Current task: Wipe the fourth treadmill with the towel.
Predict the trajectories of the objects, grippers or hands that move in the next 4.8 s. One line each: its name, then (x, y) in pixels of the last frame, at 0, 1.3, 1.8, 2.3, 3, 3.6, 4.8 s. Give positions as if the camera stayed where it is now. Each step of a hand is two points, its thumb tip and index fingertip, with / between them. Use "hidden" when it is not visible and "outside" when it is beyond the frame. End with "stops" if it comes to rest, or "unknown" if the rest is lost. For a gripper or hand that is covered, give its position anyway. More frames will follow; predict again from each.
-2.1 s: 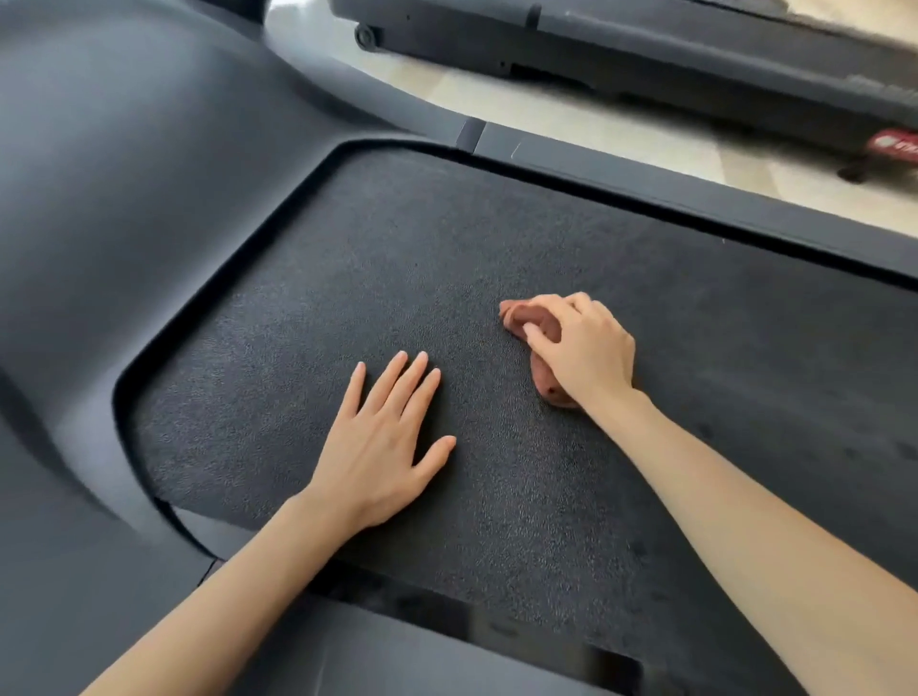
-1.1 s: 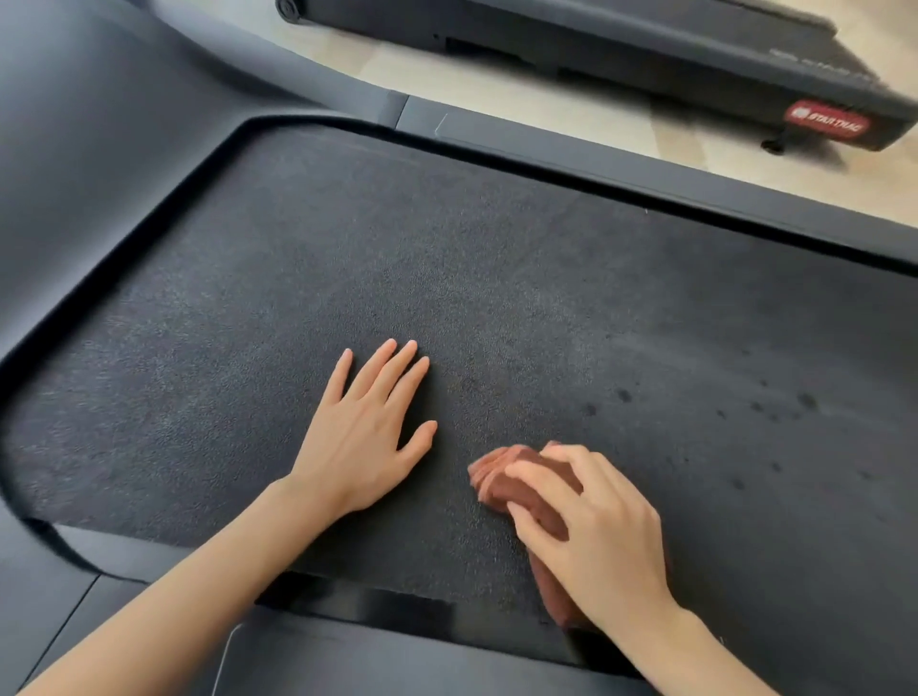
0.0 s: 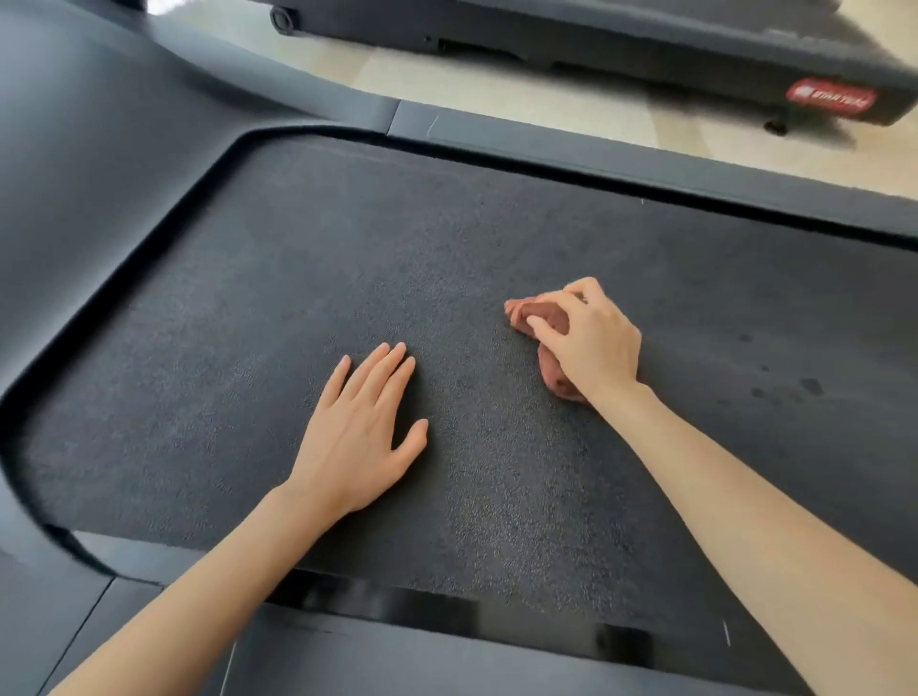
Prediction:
reddish-brown towel: (548, 339) (624, 337) (626, 420) (642, 398) (602, 526) (815, 484) (715, 488)
left hand: (423, 417)/(406, 363) (537, 414)/(536, 368) (534, 414)/(538, 369) (528, 412)/(528, 374) (526, 411)/(527, 372) (553, 430)/(549, 365) (613, 412)/(614, 358)
right hand: (532, 318)/(540, 301) (596, 312)/(599, 300) (599, 397)/(606, 388) (615, 367)/(623, 358) (575, 497)/(579, 479) (807, 439)/(807, 429) (686, 471)/(682, 449)

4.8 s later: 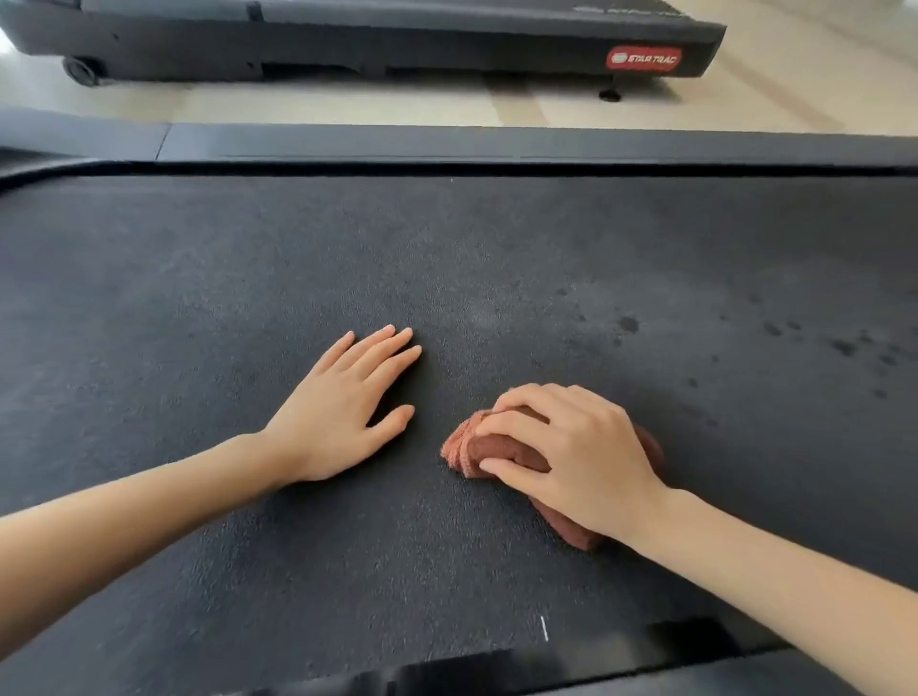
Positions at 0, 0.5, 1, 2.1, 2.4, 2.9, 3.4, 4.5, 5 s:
reddish-brown towel: (522, 462) (506, 335) (526, 379) (641, 461) (640, 335) (619, 420) (596, 555) outside (851, 418)
left hand: (412, 406)/(419, 346) (415, 412)/(416, 357) (434, 401)/(434, 341) (543, 397)/(543, 334) (559, 404)/(551, 345) (559, 409)/(553, 346) (559, 411)/(553, 343) (684, 409)/(670, 345) (683, 410)/(667, 355)
right hand: (485, 453)/(488, 428) (473, 318)/(472, 304) (502, 357)/(501, 339) (609, 443)/(605, 419) (614, 308)/(615, 294) (594, 393)/(596, 373) (565, 537)/(557, 508) outside (820, 383)/(811, 364)

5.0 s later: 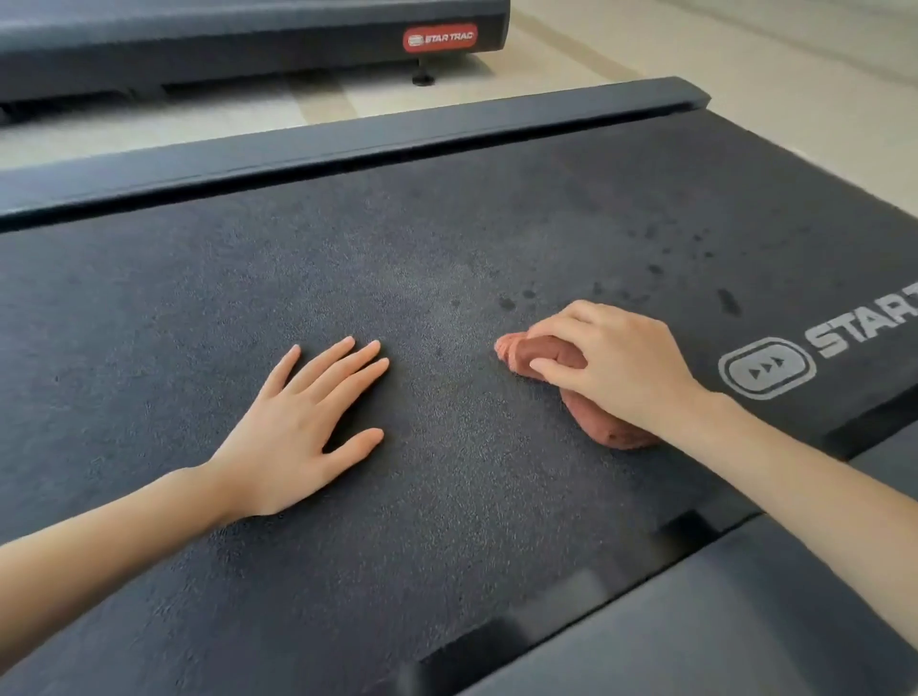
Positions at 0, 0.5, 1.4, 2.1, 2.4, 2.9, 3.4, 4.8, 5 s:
reddish-brown towel: (571, 382) (557, 347) (429, 383) (467, 279) (444, 373) (410, 276) (607, 317) (638, 374) (811, 370)
left hand: (381, 426)/(387, 360) (380, 424)/(385, 360) (353, 354)/(360, 297) (361, 353)/(364, 299) (362, 354)/(363, 300) (360, 355)/(364, 299) (459, 346)/(457, 296) (542, 352)/(532, 299) (602, 387)/(589, 322)
right hand: (535, 353)/(531, 334) (517, 322)/(522, 309) (405, 365)/(406, 349) (444, 249)/(444, 238) (409, 363)/(406, 351) (391, 250)/(393, 237) (587, 285)/(584, 271) (612, 345)/(606, 330) (799, 327)/(807, 322)

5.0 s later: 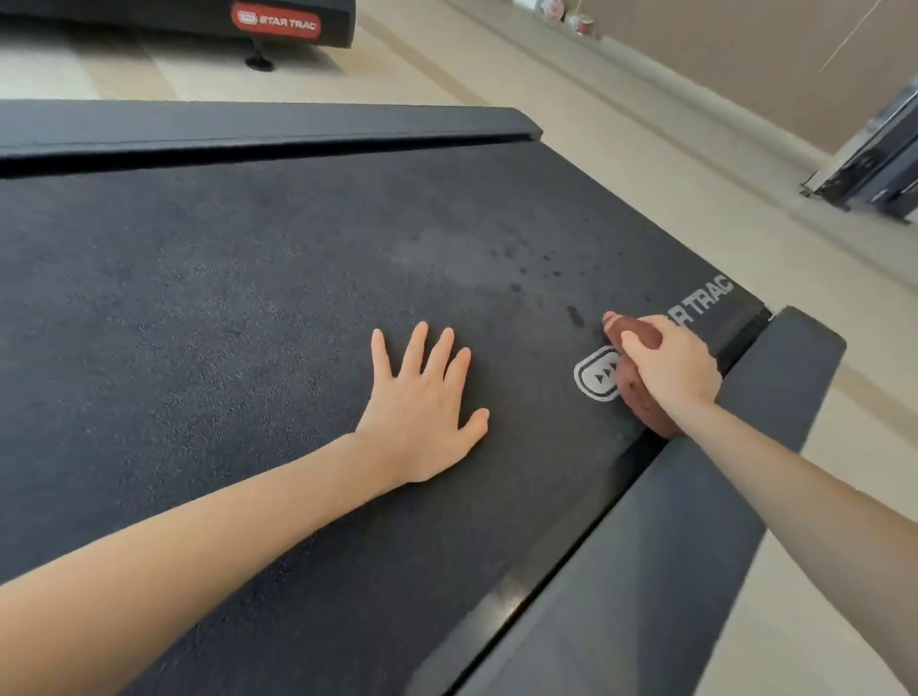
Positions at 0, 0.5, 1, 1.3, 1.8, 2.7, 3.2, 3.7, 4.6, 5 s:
reddish-brown towel: (635, 369) (560, 413) (592, 353) (603, 291) (524, 353) (524, 338) (501, 290) (466, 269) (435, 281) (441, 273)
left hand: (485, 404)/(467, 340) (485, 405)/(467, 341) (527, 375)/(512, 328) (472, 363)/(459, 323) (479, 361)/(461, 323) (466, 365)/(455, 331) (427, 332)/(411, 304) (408, 293)/(388, 259) (400, 294)/(362, 253) (405, 300)/(366, 260)
right hand: (626, 335)/(630, 330) (547, 378)/(545, 357) (577, 324)/(576, 311) (585, 265)/(589, 259) (504, 341)/(503, 328) (502, 318)/(497, 304) (474, 266)/(466, 258) (438, 258)/(435, 242) (407, 265)/(405, 258) (411, 251)/(406, 222)

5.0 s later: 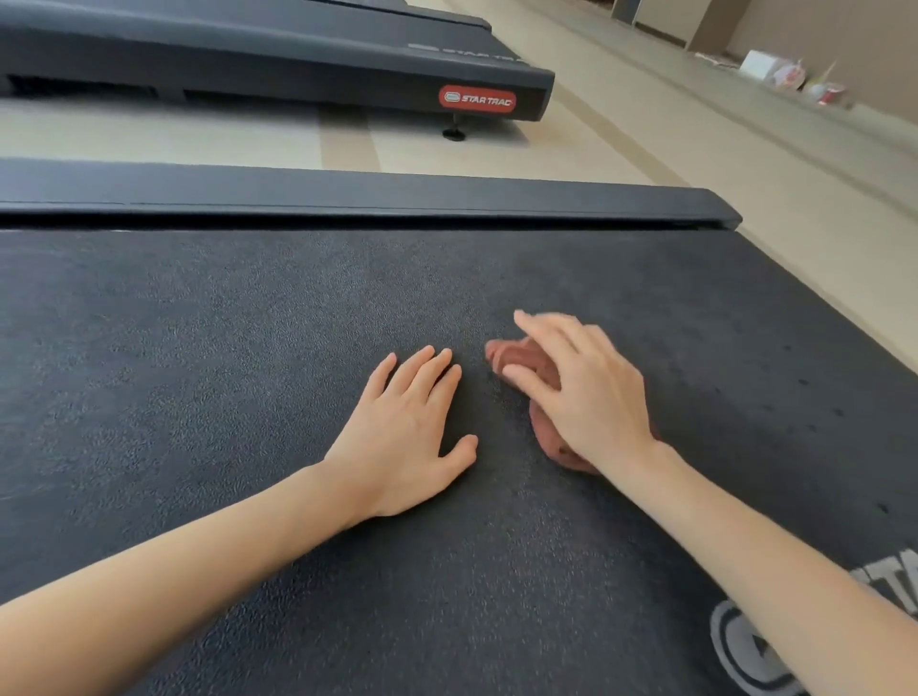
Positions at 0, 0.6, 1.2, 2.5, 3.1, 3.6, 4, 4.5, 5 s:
reddish-brown towel: (542, 397) (568, 495) (517, 360) outside (766, 681) outside (883, 622) (776, 662) outside
left hand: (478, 432)/(458, 360) (472, 440)/(462, 356) (475, 437)/(459, 363) (687, 623)/(646, 534) (624, 586)/(612, 515) (574, 621)/(572, 529) (571, 620)/(564, 531) (674, 605)/(650, 515) (783, 573)/(754, 498)
right hand: (510, 363)/(515, 326) (535, 481)/(528, 424) (501, 332)/(497, 326) outside/(901, 510) (752, 651)/(720, 582) outside/(627, 677) (843, 561)/(819, 536) (728, 671)/(728, 578) (902, 432)/(888, 415)

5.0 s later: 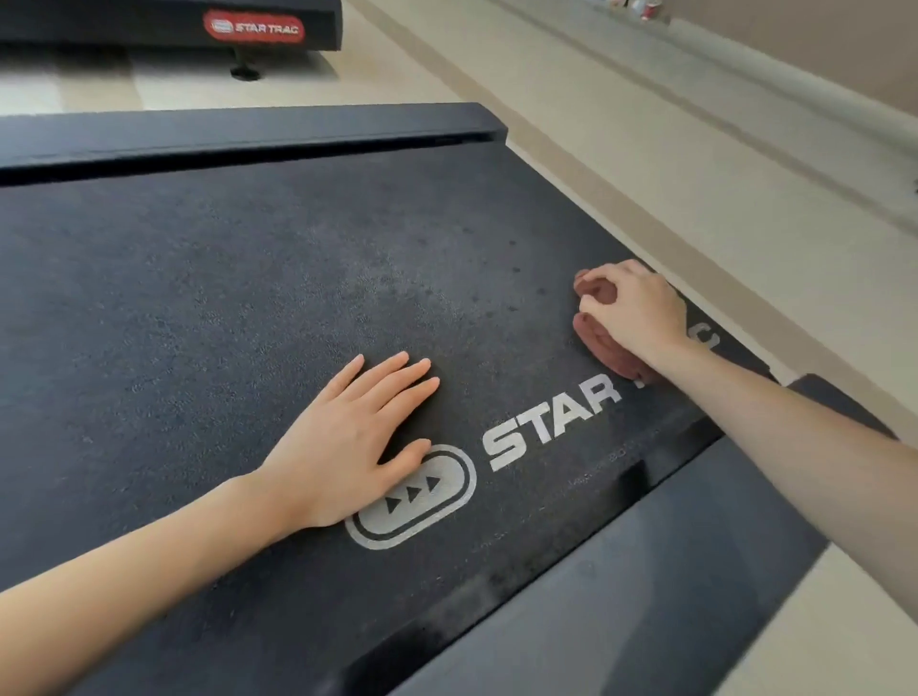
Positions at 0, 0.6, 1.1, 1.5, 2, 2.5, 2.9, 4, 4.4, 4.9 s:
reddish-brown towel: (602, 324) (553, 433) (519, 442) (520, 460) (646, 319) (668, 415) (590, 631) (647, 378) (614, 290) (672, 357)
left hand: (430, 437)/(435, 380) (438, 443)/(432, 383) (434, 444)/(420, 395) (434, 445)/(419, 396) (440, 441)/(431, 383) (458, 435)/(434, 375) (462, 438)/(434, 373) (607, 394)/(596, 337) (608, 367)/(596, 328) (608, 369)/(593, 329)
right hand: (583, 296)/(579, 285) (534, 409)/(525, 389) (499, 406)/(503, 377) (512, 435)/(504, 404) (639, 290)/(622, 278) (641, 391)/(608, 381) (549, 607)/(519, 582) (623, 349)/(606, 339) (605, 249)/(603, 249) (654, 377)/(637, 326)

